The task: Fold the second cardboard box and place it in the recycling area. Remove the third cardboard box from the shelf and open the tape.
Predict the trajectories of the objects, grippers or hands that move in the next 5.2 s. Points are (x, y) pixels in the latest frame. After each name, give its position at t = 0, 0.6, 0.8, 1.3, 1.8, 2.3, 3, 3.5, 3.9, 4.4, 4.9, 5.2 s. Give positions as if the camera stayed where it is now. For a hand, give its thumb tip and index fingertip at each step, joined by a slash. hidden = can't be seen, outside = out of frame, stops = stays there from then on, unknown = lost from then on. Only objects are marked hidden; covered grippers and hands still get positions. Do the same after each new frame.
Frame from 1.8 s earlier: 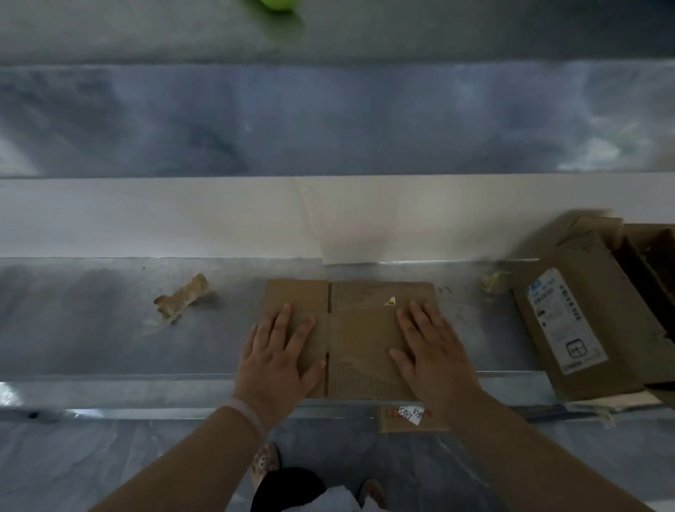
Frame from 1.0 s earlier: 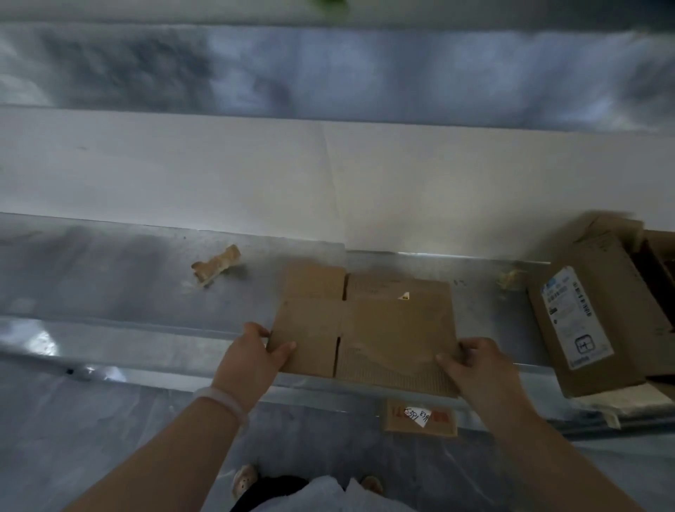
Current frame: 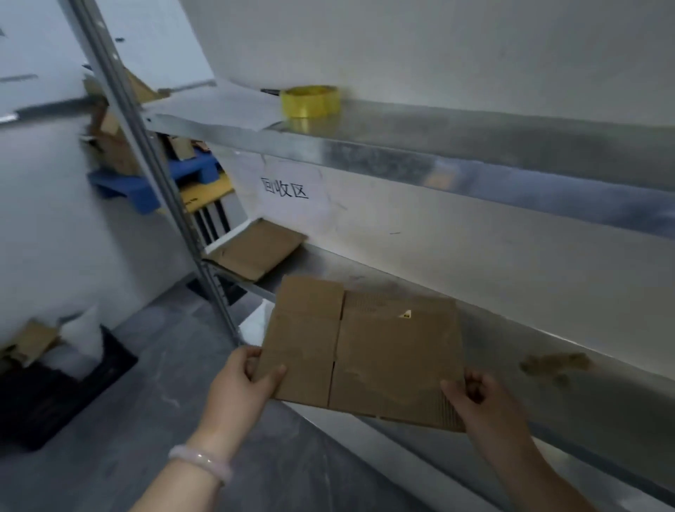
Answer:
flattened brown cardboard box: (362, 354) (254, 254) (247, 240) (243, 235) (230, 228) hidden hidden hidden hidden hidden hidden hidden
left hand: (286, 365)/(268, 351) (204, 264)/(192, 260) (203, 244)/(194, 241) (226, 256)/(218, 237) (283, 265)/(302, 257) (488, 412)/(527, 389) outside outside outside outside outside outside
right hand: (440, 382)/(452, 385) (301, 278)/(319, 283) (294, 268)/(307, 271) (283, 269)/(302, 269) (315, 287)/(338, 281) (508, 478)/(580, 481) outside outside unknown

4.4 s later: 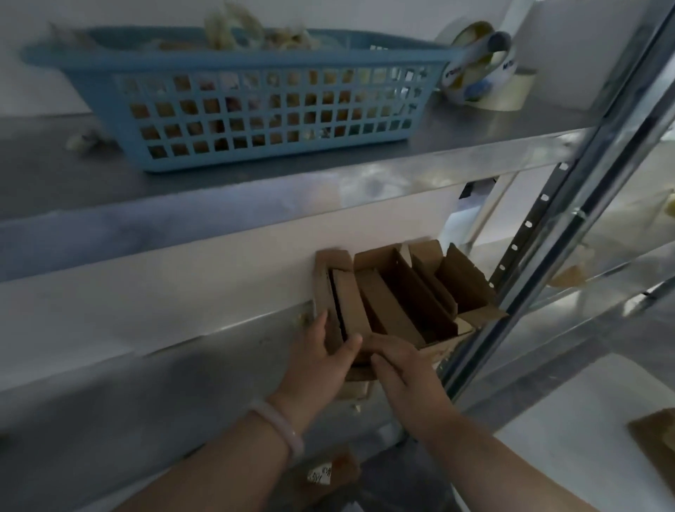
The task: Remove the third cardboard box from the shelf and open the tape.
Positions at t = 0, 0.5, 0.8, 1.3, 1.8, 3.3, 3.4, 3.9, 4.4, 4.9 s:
small taped cardboard box with white label: (346, 311) (322, 321) (297, 338) (247, 355) (185, 376) (188, 375) (189, 374) (189, 375) (189, 378) (186, 383)
left hand: (366, 334)/(331, 304) (345, 363)/(312, 306) (277, 368)/(245, 308) (190, 367)/(135, 338) (96, 393)/(102, 383) (57, 375)/(57, 378) (58, 372)/(57, 375) (80, 399)/(83, 380) (75, 401)/(68, 404) (60, 401)/(71, 390)
right hand: (373, 352)/(352, 349) (350, 354)/(335, 331) (330, 340)/(338, 302) (240, 361)/(254, 288) (167, 404)/(139, 351) (146, 398)/(144, 354) (144, 398)/(142, 354) (142, 397)/(142, 353) (138, 409)/(128, 360) (137, 409)/(126, 360)

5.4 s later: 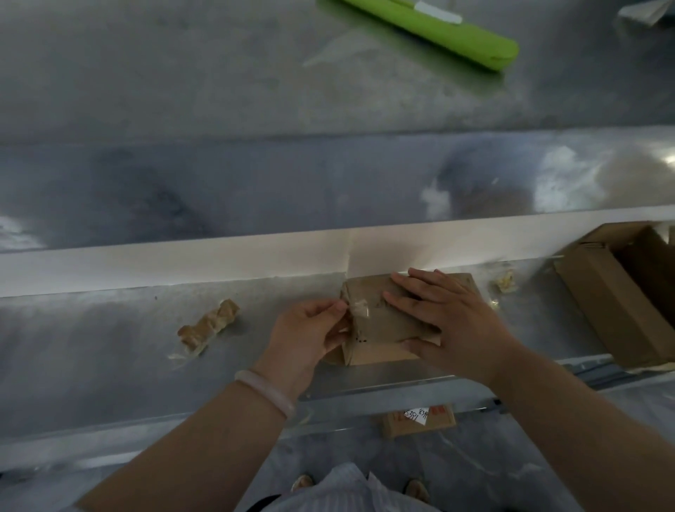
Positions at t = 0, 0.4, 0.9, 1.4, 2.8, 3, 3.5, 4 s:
small taped cardboard box with white label: (405, 319) (402, 320) (398, 321) (397, 321) (394, 324) stops
left hand: (344, 306)/(352, 308) (341, 302)/(347, 308) (329, 283)/(333, 293) (334, 275)/(333, 286) (333, 292)/(337, 294) (326, 310)/(320, 291) (337, 314)/(330, 318) (335, 318)/(331, 320)
right hand: (402, 340)/(387, 286) (400, 340)/(385, 286) (392, 343)/(379, 288) (394, 343)/(378, 292) (392, 345)/(373, 293) (388, 345)/(373, 290) (375, 340)/(367, 285) (363, 342)/(363, 289)

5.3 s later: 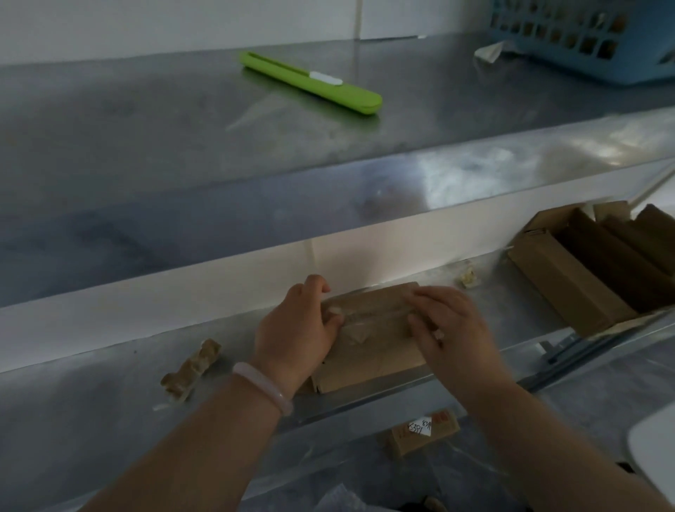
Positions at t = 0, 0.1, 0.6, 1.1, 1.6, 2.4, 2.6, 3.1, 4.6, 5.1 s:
small taped cardboard box with white label: (369, 338) (375, 337) (361, 325) (370, 325) (370, 323) (373, 325) (374, 324) (378, 323) (380, 326) (383, 327)
left hand: (342, 309)/(329, 291) (340, 310)/(338, 295) (415, 313)/(402, 278) (426, 315)/(400, 283) (422, 305)/(395, 277) (422, 306)/(394, 278) (423, 307)/(395, 277) (418, 287)/(400, 284) (405, 287)/(400, 285) (417, 286)/(402, 276)
right hand: (411, 311)/(404, 294) (445, 304)/(441, 283) (425, 316)/(424, 312) (429, 300)/(434, 307) (431, 322)/(431, 316) (430, 307)/(443, 315) (430, 308)/(438, 321) (416, 275)/(421, 278) (411, 284)/(410, 288) (414, 282)/(411, 287)

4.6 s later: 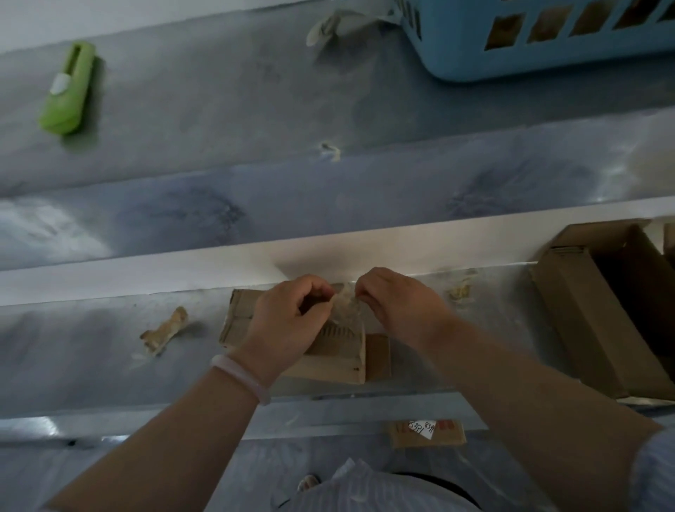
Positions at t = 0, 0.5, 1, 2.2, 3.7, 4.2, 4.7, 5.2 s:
small taped cardboard box with white label: (304, 336) (300, 338) (297, 338) (295, 344) (294, 348) (282, 329) (279, 333) (306, 333)
left hand: (331, 301)/(335, 296) (346, 302)/(343, 285) (336, 306)/(335, 307) (319, 336)/(322, 301) (318, 343)/(322, 298) (240, 359)/(220, 279) (286, 349)/(280, 267) (313, 349)/(311, 271)
right hand: (360, 295)/(363, 298) (350, 295)/(347, 300) (337, 361)/(347, 285) (356, 338)/(356, 313) (324, 362)/(337, 300) (343, 353)/(343, 302) (295, 311)/(302, 263) (366, 312)/(357, 284)

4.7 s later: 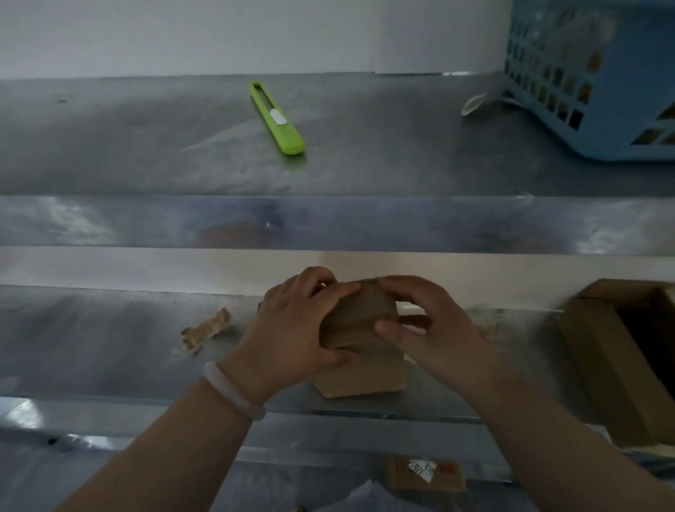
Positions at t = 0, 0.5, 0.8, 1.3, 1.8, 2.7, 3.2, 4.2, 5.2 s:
small taped cardboard box with white label: (353, 340) (371, 344) (373, 346) (370, 343) (373, 345) (370, 344) (370, 343) (369, 322) (359, 333)
left hand: (357, 356)/(354, 281) (379, 359)/(376, 289) (383, 362)/(379, 292) (381, 353)/(377, 288) (382, 357)/(381, 291) (381, 353)/(382, 289) (379, 354)/(378, 285) (361, 345)/(342, 277) (340, 354)/(329, 308)
right hand: (375, 321)/(380, 280) (423, 333)/(416, 306) (413, 334)/(415, 297) (426, 322)/(427, 321) (428, 304)/(435, 309) (433, 325)/(433, 320) (422, 310)/(422, 319) (429, 289)/(425, 291) (339, 337)/(335, 339)

